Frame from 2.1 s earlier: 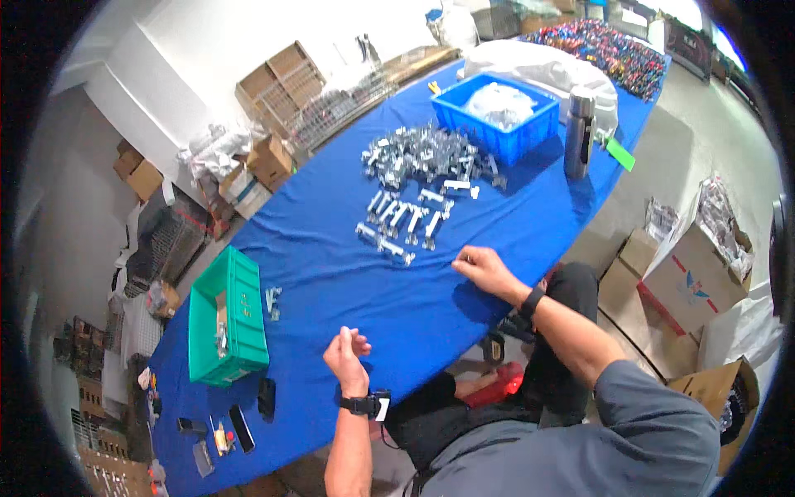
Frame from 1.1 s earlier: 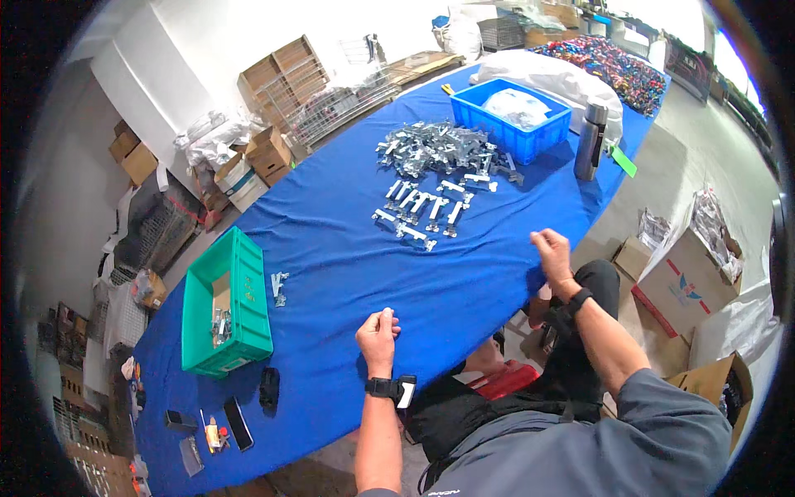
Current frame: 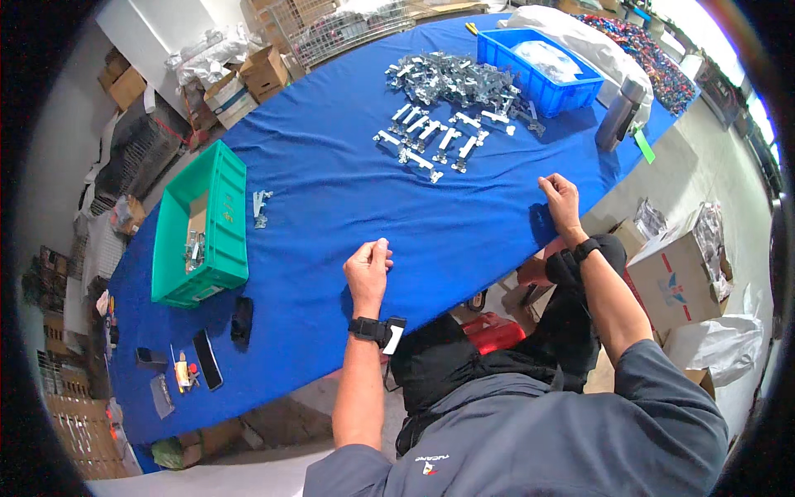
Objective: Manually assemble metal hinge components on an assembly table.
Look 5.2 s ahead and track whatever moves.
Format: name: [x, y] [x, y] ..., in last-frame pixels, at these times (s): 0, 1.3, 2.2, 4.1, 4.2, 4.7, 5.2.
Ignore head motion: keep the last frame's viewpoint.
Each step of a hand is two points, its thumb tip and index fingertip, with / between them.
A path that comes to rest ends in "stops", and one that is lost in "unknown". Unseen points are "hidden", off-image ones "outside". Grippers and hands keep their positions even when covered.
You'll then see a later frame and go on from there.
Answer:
silver metal hinge bracket: [420, 163] [420, 163] [420, 163] [415, 175] [409, 178] [370, 203] [375, 209]
thin metal pin: hidden hidden hidden [430, 147] [425, 150] [397, 172] [398, 178]
left hand: [382, 238]/[388, 246] [382, 244]/[387, 251] [391, 243]/[396, 249] [418, 180]/[413, 178] [410, 182]/[406, 182] [366, 195]/[362, 186] [369, 192]/[370, 192]
right hand: [540, 176]/[544, 185] [542, 180]/[547, 191] [550, 178]/[553, 189] [431, 147]/[426, 151] [429, 150]/[425, 153] [397, 172]/[397, 177] [394, 177]/[398, 180]

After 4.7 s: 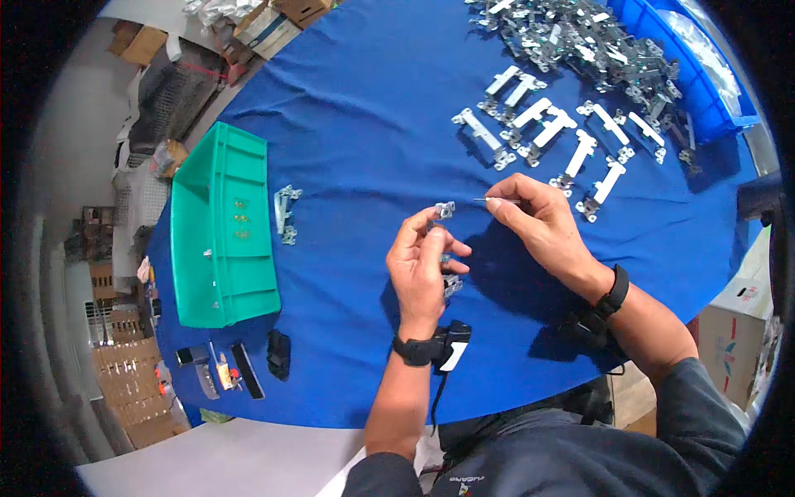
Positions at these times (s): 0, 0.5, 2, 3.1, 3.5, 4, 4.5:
silver metal hinge bracket: [446, 248] [452, 262] [466, 262] stops
thin metal pin: [493, 200] [494, 210] [491, 213] stops
left hand: [440, 228]/[435, 208] [445, 227]/[446, 220] [466, 232]/[455, 210] [452, 236]/[457, 216] stops
right hand: [493, 205]/[492, 205] [488, 211]/[492, 209] [490, 222]/[494, 211] [481, 224]/[493, 214] stops

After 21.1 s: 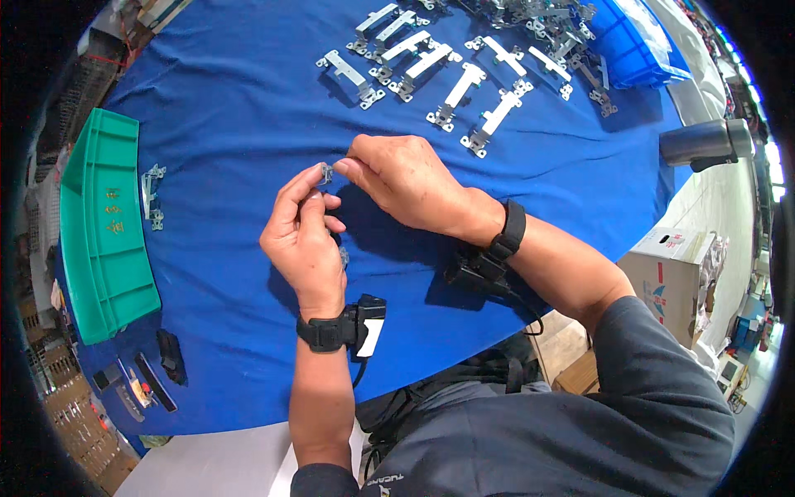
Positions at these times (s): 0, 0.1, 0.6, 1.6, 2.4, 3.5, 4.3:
right hand: [341, 171]/[368, 172] [341, 171]/[368, 172] [343, 167]/[357, 154] [339, 169]/[357, 165] [337, 170]/[356, 167] [344, 175]/[356, 163] [342, 181]/[351, 167]

